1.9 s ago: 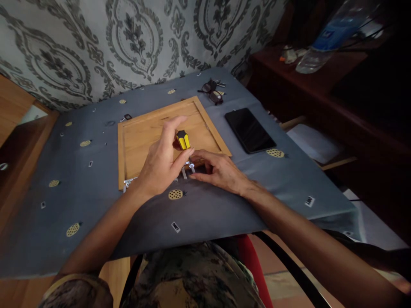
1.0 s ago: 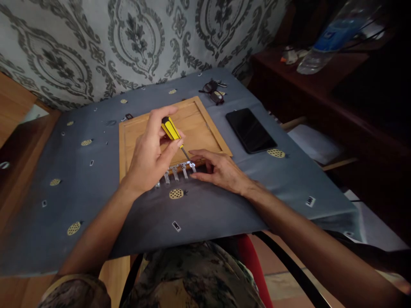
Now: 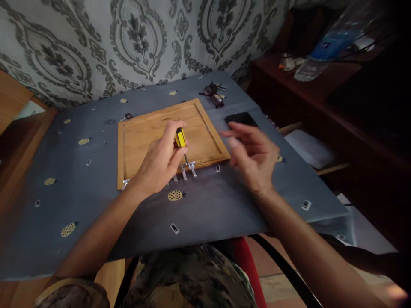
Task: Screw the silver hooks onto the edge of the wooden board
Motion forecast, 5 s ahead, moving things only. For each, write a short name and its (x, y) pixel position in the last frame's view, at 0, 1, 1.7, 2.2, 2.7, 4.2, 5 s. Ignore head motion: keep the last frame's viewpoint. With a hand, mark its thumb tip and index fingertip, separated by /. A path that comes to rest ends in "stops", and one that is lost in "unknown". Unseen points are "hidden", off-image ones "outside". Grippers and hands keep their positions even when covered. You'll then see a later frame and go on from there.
left hand: (183, 149)/(188, 128) (184, 148)/(187, 129) (184, 149)/(188, 130) (187, 148)/(189, 127) (191, 150)/(194, 129) (190, 142)/(190, 123) (192, 145)/(194, 127)
right hand: (226, 143)/(222, 129) (193, 178)/(190, 149) stops

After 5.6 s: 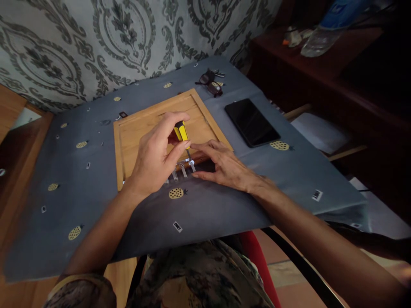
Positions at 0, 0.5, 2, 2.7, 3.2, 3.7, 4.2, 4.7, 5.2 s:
left hand: (187, 142)/(193, 120) (186, 148)/(203, 125) (184, 145)/(191, 123) (188, 144)/(192, 120) (184, 138)/(181, 115) (185, 140)/(182, 123) (186, 142)/(184, 125) (184, 142)/(189, 120) (183, 144)/(188, 119)

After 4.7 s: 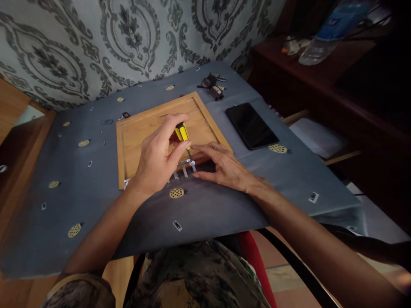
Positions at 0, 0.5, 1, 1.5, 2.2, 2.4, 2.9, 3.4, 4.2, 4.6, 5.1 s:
yellow and black screwdriver: (185, 139) (185, 139) (166, 127) (183, 139) (182, 137) (184, 139) (184, 139) (186, 139) (191, 140) (188, 139) (188, 141)
left hand: (187, 142)/(192, 121) (185, 144)/(192, 121) (178, 132)/(172, 110) (186, 141)/(186, 125) (187, 140)/(187, 125) (188, 142)/(188, 126) (187, 142)/(188, 126) (189, 143)/(189, 124) (194, 144)/(191, 136) (187, 144)/(194, 117) (188, 146)/(196, 123)

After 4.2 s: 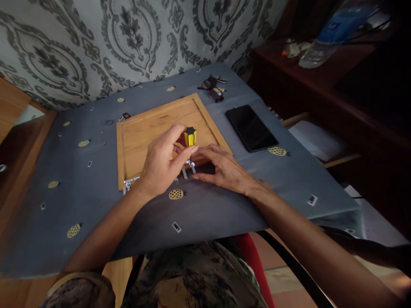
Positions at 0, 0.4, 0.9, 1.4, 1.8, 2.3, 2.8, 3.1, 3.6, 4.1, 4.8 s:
yellow and black screwdriver: (191, 142) (187, 141) (188, 143) (186, 139) (185, 140) (187, 141) (187, 142) (189, 143) (187, 141) (178, 136) (184, 140)
left hand: (193, 146)/(190, 139) (187, 147)/(193, 119) (187, 148)/(195, 125) (191, 145)/(191, 120) (189, 144)/(187, 123) (188, 146)/(192, 125) (187, 146)/(194, 126) (193, 146)/(198, 129) (188, 144)/(199, 124) (184, 138)/(185, 112) (187, 142)/(192, 123)

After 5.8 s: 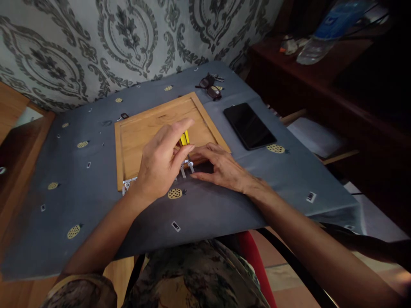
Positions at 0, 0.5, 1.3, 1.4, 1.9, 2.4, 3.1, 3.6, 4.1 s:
yellow and black screwdriver: (186, 142) (185, 140) (176, 137) (178, 139) (182, 140) stops
left hand: (188, 145)/(193, 123) (186, 143)/(199, 119) (179, 139)/(182, 116) (180, 141)/(186, 119) (184, 143)/(190, 123) stops

